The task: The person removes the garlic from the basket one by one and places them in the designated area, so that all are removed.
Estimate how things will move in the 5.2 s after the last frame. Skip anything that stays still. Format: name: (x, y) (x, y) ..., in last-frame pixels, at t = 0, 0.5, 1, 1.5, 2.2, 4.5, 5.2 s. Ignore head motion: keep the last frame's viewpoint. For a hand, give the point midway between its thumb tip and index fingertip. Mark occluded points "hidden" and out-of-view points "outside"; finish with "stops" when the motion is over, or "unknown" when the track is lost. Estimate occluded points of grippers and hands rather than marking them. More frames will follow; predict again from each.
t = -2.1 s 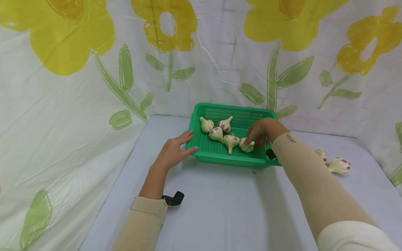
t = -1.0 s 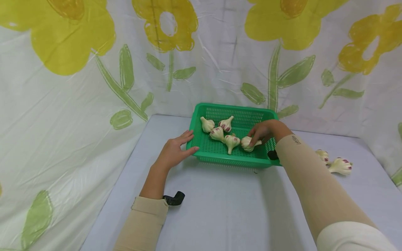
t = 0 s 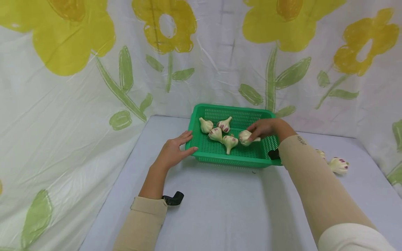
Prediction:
white garlic bulb with purple streaks: (246, 138) (249, 130) (260, 121) (291, 116) (349, 141) hidden (357, 174)
right hand: (244, 138) (246, 130) (257, 122) (289, 117) (345, 140) unknown

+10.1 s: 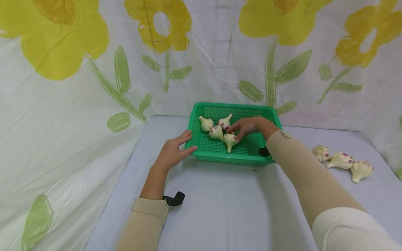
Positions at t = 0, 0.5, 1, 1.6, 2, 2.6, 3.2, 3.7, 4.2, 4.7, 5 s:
white garlic bulb with purple streaks: (230, 141) (231, 140) (230, 140) (232, 134) (236, 129) (246, 120) (276, 103) (306, 115) (304, 132) (298, 142) (298, 144)
right hand: (228, 137) (229, 139) (229, 139) (231, 134) (234, 129) (245, 120) (275, 104) (305, 117) (303, 132) (298, 140) (298, 141)

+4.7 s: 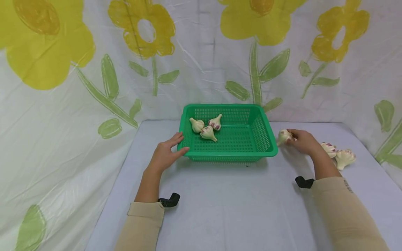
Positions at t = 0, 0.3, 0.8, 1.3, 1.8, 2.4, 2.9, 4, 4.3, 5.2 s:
right hand: (284, 135) (285, 136) (287, 138) (288, 138) (290, 138) (289, 138) (289, 138) (276, 118) (260, 114) (225, 109)

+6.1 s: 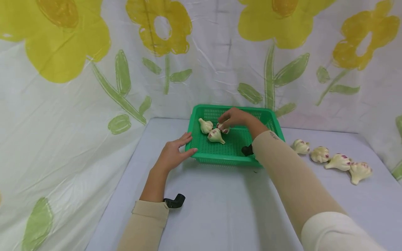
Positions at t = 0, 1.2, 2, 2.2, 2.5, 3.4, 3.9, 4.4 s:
white garlic bulb with purple streaks: (215, 136) (215, 138) (215, 139) (215, 139) (216, 137) (219, 129) (221, 125) (228, 118)
right hand: (218, 123) (212, 134) (212, 139) (212, 138) (212, 137) (216, 128) (218, 123) (225, 117)

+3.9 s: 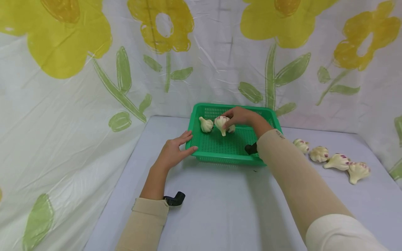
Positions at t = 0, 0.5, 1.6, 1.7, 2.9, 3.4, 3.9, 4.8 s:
white garlic bulb with purple streaks: (222, 123) (228, 117) (275, 118) (283, 122) (305, 151) (311, 156) (306, 158) (304, 163)
right hand: (219, 122) (225, 116) (272, 115) (280, 120) (304, 149) (311, 153) (305, 156) (303, 160)

